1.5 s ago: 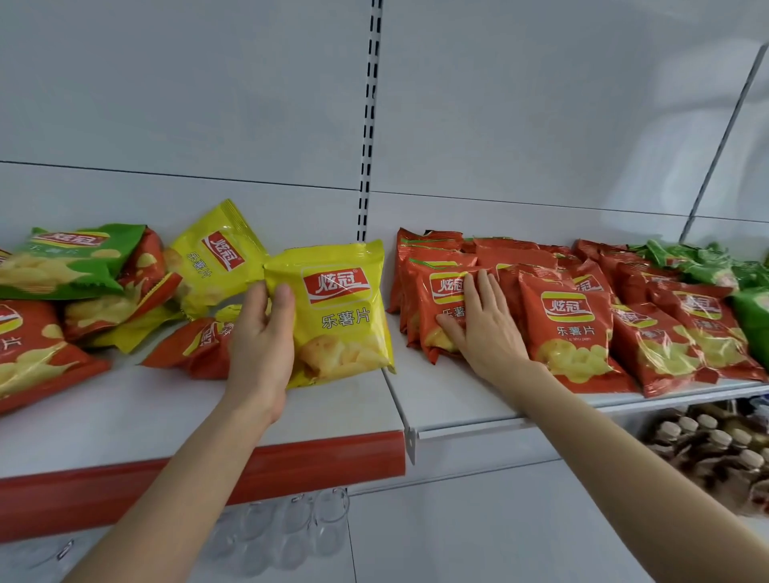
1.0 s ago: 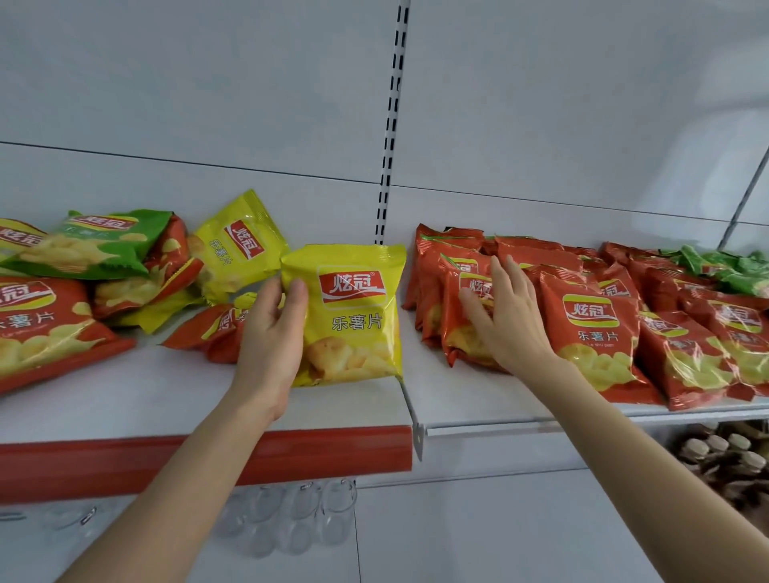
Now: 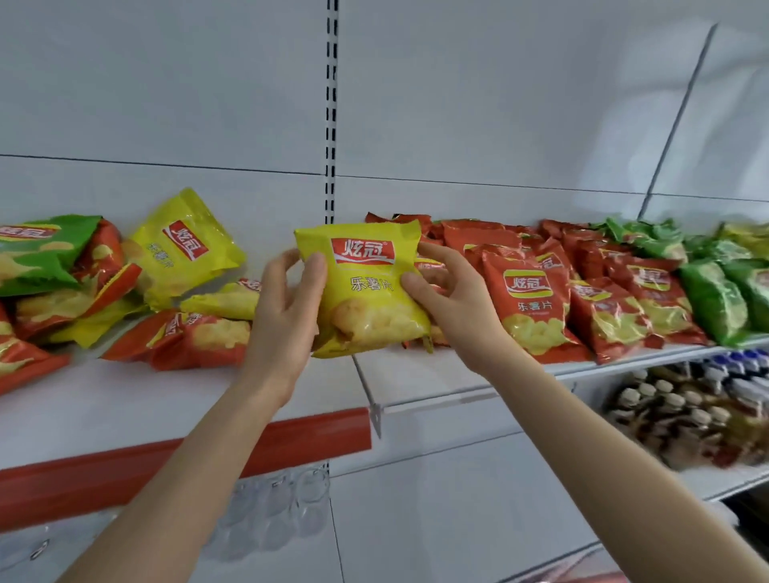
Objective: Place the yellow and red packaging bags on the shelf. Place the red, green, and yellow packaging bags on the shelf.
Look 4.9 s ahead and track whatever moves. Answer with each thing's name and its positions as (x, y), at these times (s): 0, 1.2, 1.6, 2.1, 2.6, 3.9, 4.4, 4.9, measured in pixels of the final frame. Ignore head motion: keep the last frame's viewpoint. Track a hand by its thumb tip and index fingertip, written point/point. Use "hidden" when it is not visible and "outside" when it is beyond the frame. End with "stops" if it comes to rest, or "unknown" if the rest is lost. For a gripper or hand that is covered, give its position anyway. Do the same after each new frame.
yellow chip bag: (364, 286) outside outside outside outside hidden hidden hidden
left hand: (320, 250)/(316, 245) outside outside outside outside outside outside outside
right hand: (403, 274)/(411, 243) outside outside outside outside (522, 530)/(456, 494) outside (15, 242)/(66, 254)

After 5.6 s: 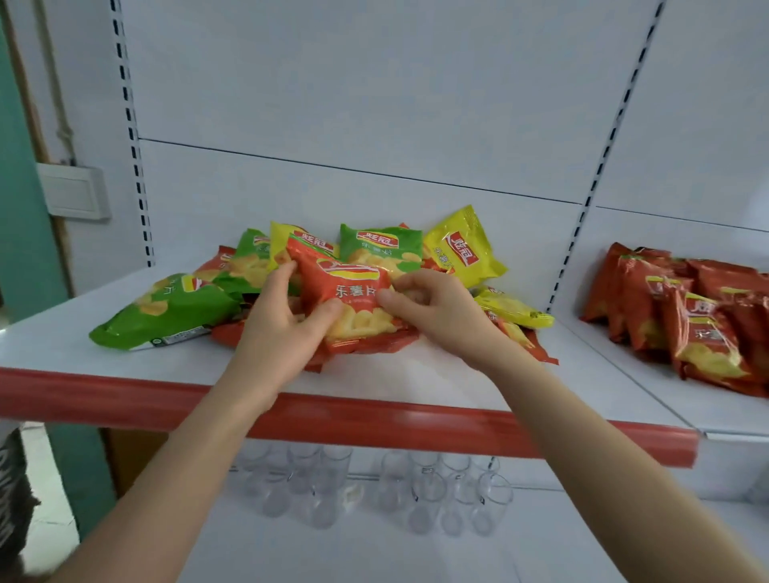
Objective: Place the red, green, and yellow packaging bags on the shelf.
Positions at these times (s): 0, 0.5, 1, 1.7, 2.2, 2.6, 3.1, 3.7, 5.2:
red chip bag with green top edge: (351, 301) (308, 238) (321, 208) (263, 230) (334, 270) (385, 298) (375, 302) hidden (537, 348)
green chip bag: (382, 249) (388, 259) (370, 205) (313, 215) (346, 210) (361, 221) (350, 219) (362, 217) (518, 258)
red chip bag: (407, 284) (407, 284) (407, 284) (424, 253) (416, 211) (426, 220) (420, 225) (413, 225) (616, 276)
red chip bag: (519, 339) (519, 339) (519, 339) (519, 339) (519, 339) (519, 339) (473, 324) (451, 223) (756, 346)
left hand: (340, 295)/(303, 252) (288, 222)/(257, 182) (367, 202)/(323, 171) (308, 230)/(259, 185) (381, 201)/(325, 183) (409, 249)/(359, 207) (406, 252)/(345, 204) (416, 256)/(352, 193) (601, 305)/(534, 243)
right hand: (377, 289)/(386, 299) (404, 256)/(423, 245) (405, 220)/(414, 198) (441, 258)/(457, 248) (428, 225)/(455, 185) (450, 232)/(468, 193) (501, 327)/(505, 325) (486, 223)/(481, 233) (716, 346)/(768, 300)

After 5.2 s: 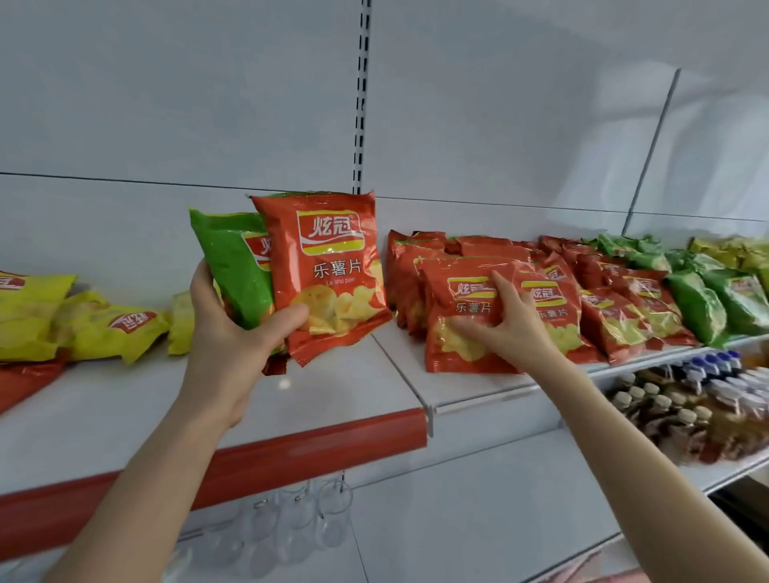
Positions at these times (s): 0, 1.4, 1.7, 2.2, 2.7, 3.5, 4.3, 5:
red chip bag with green top edge: (276, 361) (297, 380) (296, 359) (200, 358) (202, 355) (220, 353) (463, 276) outside
green chip bag: (238, 264) (267, 285) (273, 281) (164, 269) (176, 270) (208, 256) (596, 236) outside
red chip bag: (327, 270) (344, 292) (380, 263) (350, 269) (347, 287) (343, 305) stops
left hand: (305, 305)/(236, 246) (336, 322)/(280, 257) (298, 299)/(244, 253) (202, 298)/(136, 246) (227, 302)/(149, 250) (254, 286)/(190, 228) (478, 279)/(428, 218) outside
right hand: (450, 320)/(491, 268) (344, 286)/(370, 239) (377, 258)/(405, 225) (349, 273)/(369, 236) (349, 286)/(369, 269) (271, 244)/(280, 224) (563, 235)/(575, 222) outside

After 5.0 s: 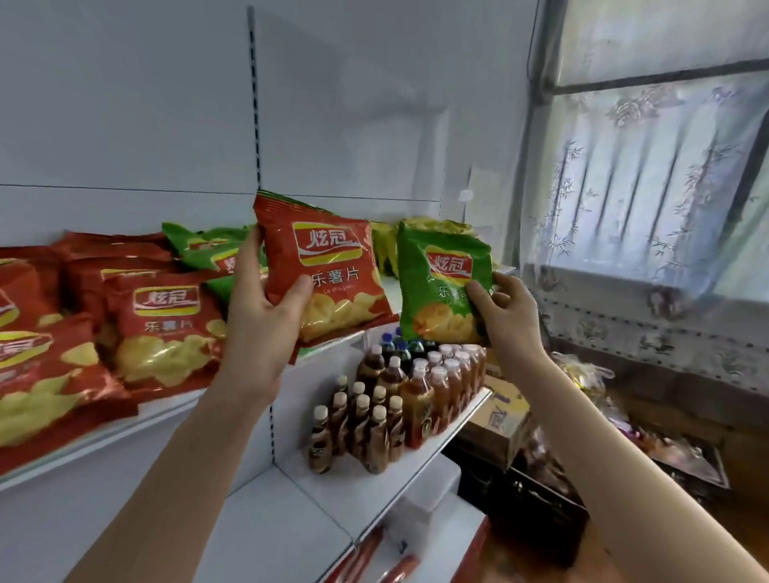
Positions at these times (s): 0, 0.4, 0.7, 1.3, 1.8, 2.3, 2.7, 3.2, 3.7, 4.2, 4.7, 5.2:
red chip bag with green top edge: (324, 270) (334, 218) (329, 215) (384, 236) (425, 243) (376, 238) (170, 328) hidden hidden hidden outside outside
green chip bag: (442, 286) (429, 238) (391, 247) (410, 244) (410, 244) (410, 244) hidden hidden hidden hidden hidden hidden
left hand: (307, 270)/(266, 216) (326, 214)/(303, 185) (324, 214)/(298, 187) (397, 235)/(355, 207) (438, 240)/(400, 217) (397, 260)/(365, 222) (199, 399)/(43, 333) unknown
right hand: (469, 279)/(481, 271) (434, 238)/(441, 242) (376, 250)/(379, 252) (383, 237)/(380, 237) (434, 234)/(434, 224) (383, 223)/(375, 204) (203, 272)/(181, 216) unknown

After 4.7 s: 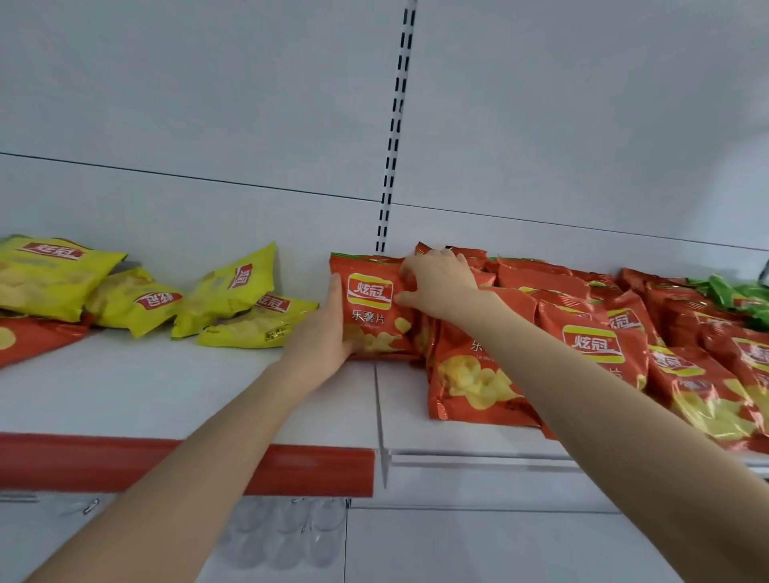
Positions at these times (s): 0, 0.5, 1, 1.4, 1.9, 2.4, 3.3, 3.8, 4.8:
yellow chip bag: (228, 291) (228, 291) (228, 291) (228, 291) (188, 277) (96, 245) outside outside outside
yellow chip bag: (258, 323) (258, 323) (258, 323) (258, 323) (258, 323) (241, 316) outside outside outside
yellow chip bag with red top edge: (50, 276) (50, 276) (50, 276) (50, 276) (50, 276) (50, 276) (50, 276) (50, 276) (17, 185)
left hand: (362, 336)/(332, 266) (359, 325)/(336, 274) (351, 357)/(339, 333) (198, 394)/(193, 381) (116, 269)/(92, 211) (47, 235)/(25, 229) outside outside outside
right hand: (395, 291)/(404, 271) (401, 266)/(406, 261) (371, 248)/(371, 249) (258, 251)/(287, 243) (194, 248)/(174, 224) (225, 327)/(245, 306) (4, 233)/(10, 219) (47, 223)/(102, 228) (32, 165)/(47, 168)

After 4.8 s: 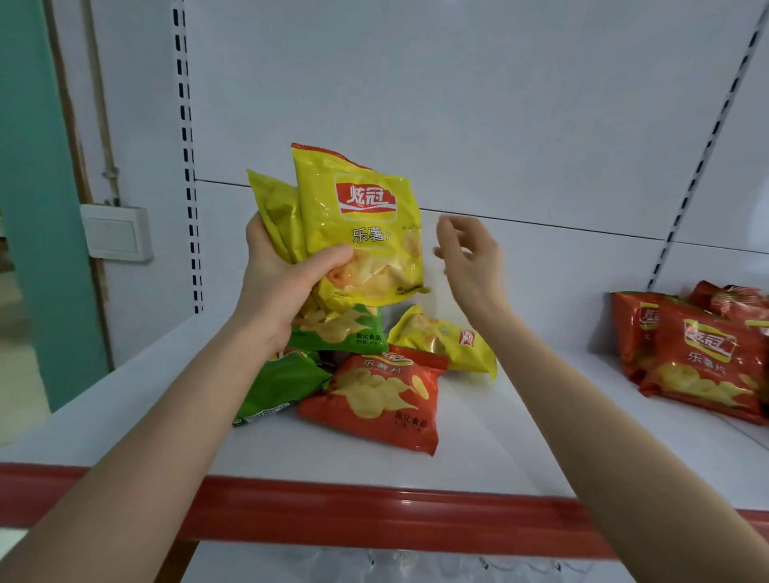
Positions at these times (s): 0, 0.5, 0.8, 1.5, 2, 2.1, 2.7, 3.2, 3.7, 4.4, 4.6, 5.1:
yellow chip bag: (272, 207) (261, 215) (259, 223) (487, 273) outside outside outside outside outside outside outside outside
yellow chip bag: (290, 222) (279, 232) (273, 242) (550, 299) outside outside outside outside outside outside outside outside
yellow chip bag with red top edge: (361, 231) (352, 237) (351, 247) (536, 296) outside outside outside outside outside outside outside outside
yellow chip bag: (445, 341) (448, 342) (462, 348) (681, 304) outside hidden hidden hidden outside outside outside outside
left hand: (357, 244)/(293, 207) (336, 249)/(279, 209) (332, 261)/(278, 221) (620, 342)/(528, 258) outside unknown
right hand: (441, 219)/(437, 220) (445, 329)/(462, 332) (457, 333)/(488, 350) (695, 286)/(725, 254) outside unknown

